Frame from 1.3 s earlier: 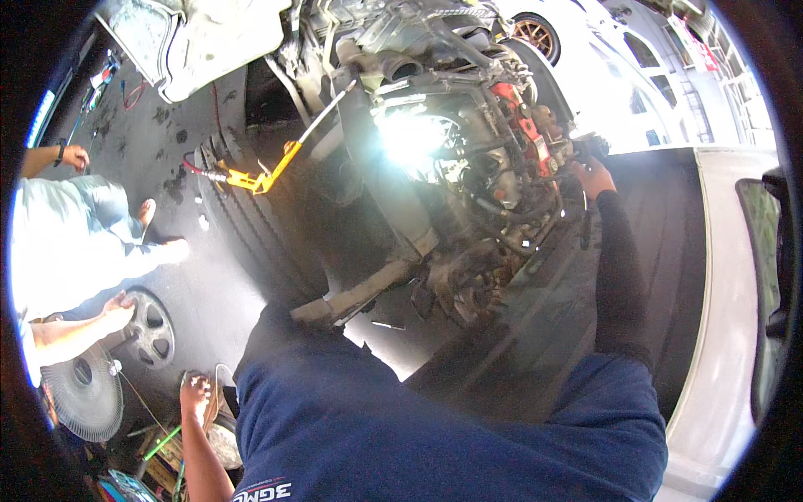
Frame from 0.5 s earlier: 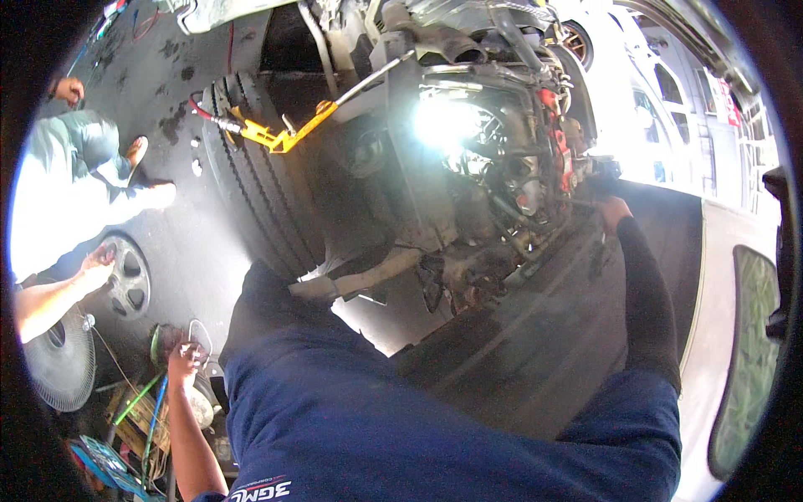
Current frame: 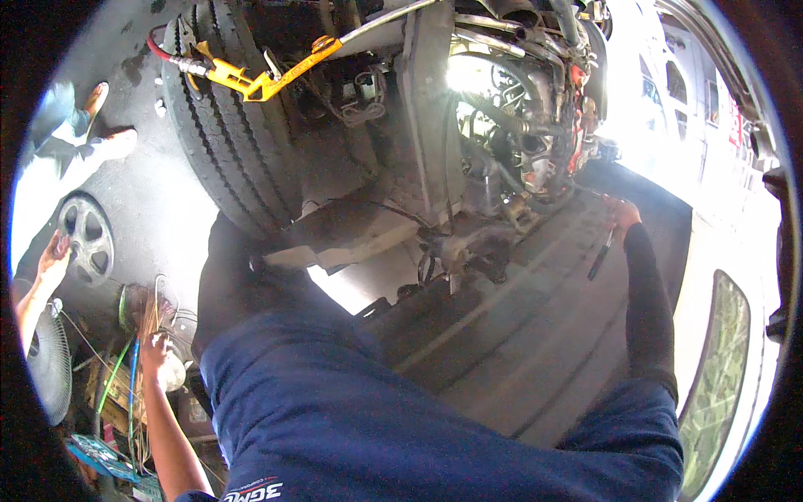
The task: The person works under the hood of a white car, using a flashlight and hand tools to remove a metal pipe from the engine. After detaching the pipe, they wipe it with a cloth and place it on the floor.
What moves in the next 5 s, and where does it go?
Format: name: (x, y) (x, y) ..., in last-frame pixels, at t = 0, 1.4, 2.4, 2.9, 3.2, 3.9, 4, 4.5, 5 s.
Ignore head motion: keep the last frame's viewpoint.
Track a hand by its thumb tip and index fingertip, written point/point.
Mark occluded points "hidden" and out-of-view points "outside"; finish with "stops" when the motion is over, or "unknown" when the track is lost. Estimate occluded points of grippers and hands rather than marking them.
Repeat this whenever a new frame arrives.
ratchet wrench with socket extension: (609, 241) (611, 248) (616, 241) (618, 239) (616, 237) (610, 231) (609, 230) (583, 195) (603, 151)
left hand: (168, 340)/(162, 328) (150, 314)/(153, 312) (148, 304)/(153, 301) (153, 311)/(156, 304) (147, 289)/(146, 282) (617, 270)/(609, 256) (621, 262)/(607, 254) (581, 236)/(558, 234) (612, 124)/(610, 122)
right hand: (606, 195)/(609, 201) (605, 205)/(609, 216) (606, 189)/(609, 208) (602, 196)/(600, 201) (597, 195)/(607, 200) (594, 184)/(595, 184) (593, 184)/(595, 183) (587, 167)/(584, 162) (602, 168)/(598, 163)

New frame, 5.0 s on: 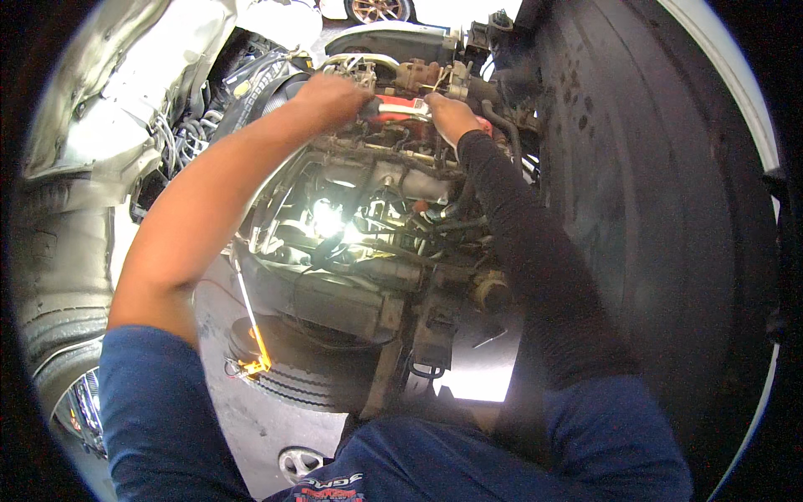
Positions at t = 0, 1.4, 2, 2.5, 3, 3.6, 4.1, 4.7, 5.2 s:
ratchet wrench with socket extension: (399, 109) (402, 120) (424, 139) (432, 131) (434, 128) (423, 125) (427, 126) (424, 121) (436, 123)
left hand: (349, 112)/(355, 107) (362, 143)/(355, 136) (429, 190)/(408, 182) (421, 183)/(407, 179) (418, 181)/(405, 171) (405, 158)/(398, 148) (416, 162)/(405, 154) (404, 155)/(399, 145) (416, 169)/(417, 161)
right hand: (430, 104)/(429, 104) (427, 108)/(419, 91) (414, 109)/(405, 99) (425, 100)/(414, 93) (426, 99)/(415, 99) (433, 99)/(419, 100) (439, 100)/(422, 100) (441, 103)/(427, 95) (442, 96)/(426, 99)

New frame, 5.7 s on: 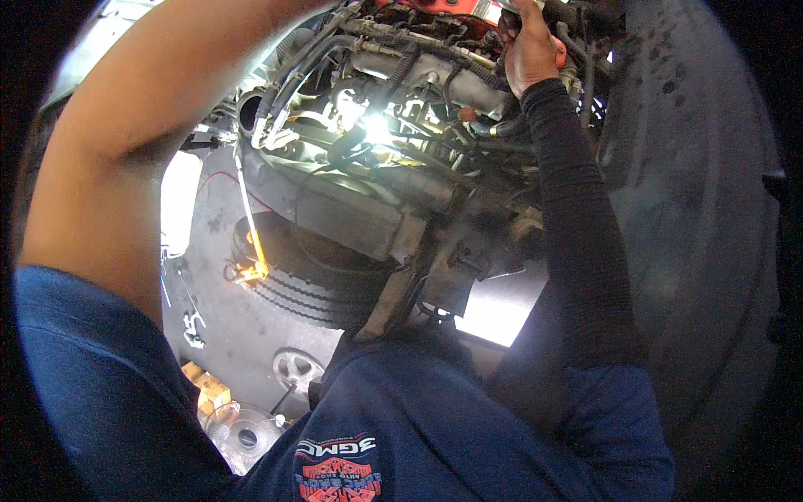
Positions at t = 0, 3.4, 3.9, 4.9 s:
ratchet wrench with socket extension: (504, 5) hidden (482, 9) (486, 14)
right hand: (525, 0)/outside outside outside (519, 5)/outside

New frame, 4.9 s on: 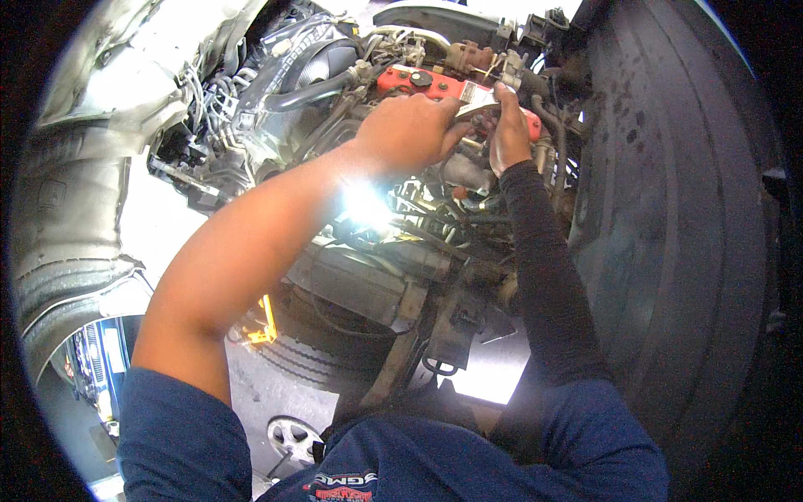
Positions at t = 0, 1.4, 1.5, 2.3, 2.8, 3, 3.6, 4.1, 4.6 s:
ratchet wrench with socket extension: (474, 104) (503, 155) (503, 155) (515, 150) (451, 56) (442, 58) (478, 48) (417, 54) (481, 38)
left hand: (468, 129)/(448, 113) (507, 185)/(483, 158) (510, 203)/(484, 166) (324, 324)/(317, 314) (347, 346)/(340, 333) (348, 347)/(340, 332) (348, 347)/(340, 334) (346, 346)/(339, 334) (353, 346)/(345, 335)
right hand: (500, 92)/(485, 86) (498, 102)/(495, 105) (497, 106)/(493, 106) (486, 113)/(488, 116) (412, 32)/(421, 34) (403, 35)/(410, 35) (440, 36)/(444, 45) (411, 73)/(405, 54) (444, 55)/(447, 57)

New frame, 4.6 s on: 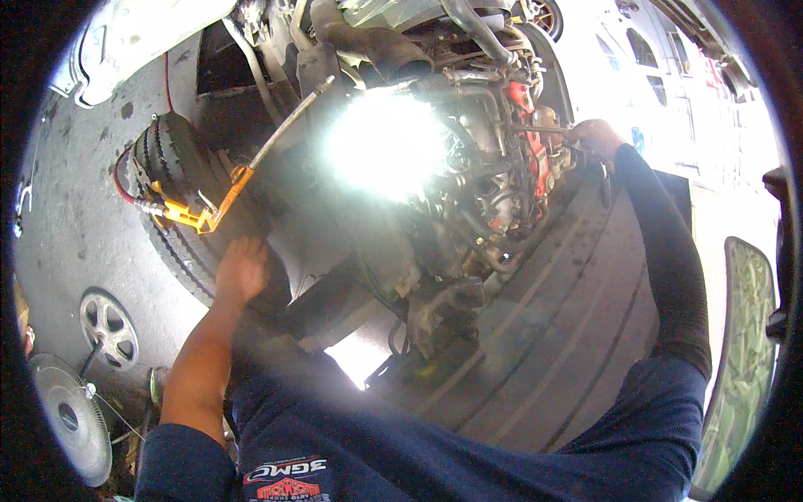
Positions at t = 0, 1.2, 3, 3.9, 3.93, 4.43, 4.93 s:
ratchet wrench with socket extension: (600, 163) (548, 124) (299, 365) (148, 429) (148, 430) hidden hidden
left hand: (268, 271)/(261, 251) (598, 199)/(606, 223) (234, 392)/(268, 351) (160, 436)/(162, 430) (164, 441)/(163, 432) outside/(140, 501) outside
right hand: (572, 138)/(567, 136) (557, 120)/(554, 122) (313, 407)/(314, 356) (205, 407)/(197, 378) (198, 406)/(189, 377) (147, 389)/(137, 363) (171, 302)/(186, 295)

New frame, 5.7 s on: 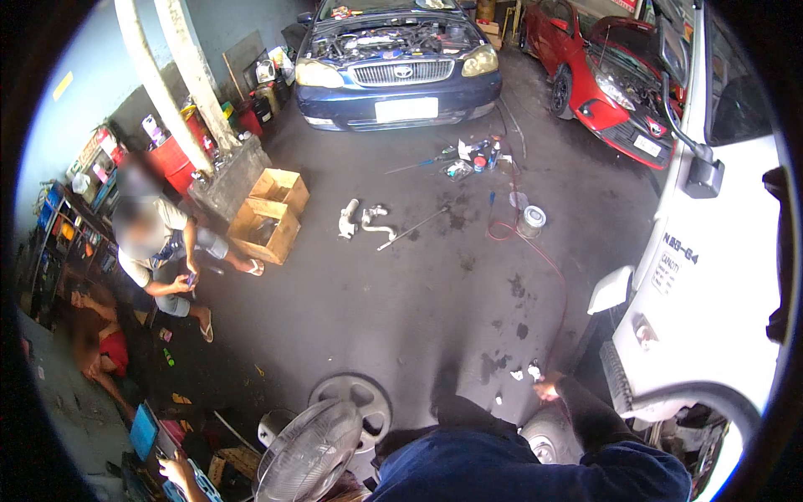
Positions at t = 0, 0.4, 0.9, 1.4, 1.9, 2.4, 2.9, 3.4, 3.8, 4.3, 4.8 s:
small silver sealant tube: hidden hidden (455, 170) (455, 170) (452, 176) (439, 143) (470, 133) (578, 266) (590, 420) outside (648, 467)
left hand: (175, 445)/(160, 455) (216, 357)/(196, 357) (310, 270)/(311, 278) (383, 173)/(375, 181) (427, 154)/(413, 160) (445, 144)/(439, 141) (467, 142)/(465, 138) (561, 275)/(566, 277) (578, 417)/(579, 426) outside (646, 472)/(640, 470)
right hand: (534, 393)/(532, 394) (507, 283)/(511, 283) (513, 216)/(518, 221) (466, 179)/(467, 178) (448, 179)/(451, 178) (438, 149)/(435, 155) (478, 135)/(483, 138) (577, 274)/(585, 279) (585, 437)/(591, 444) outside outside

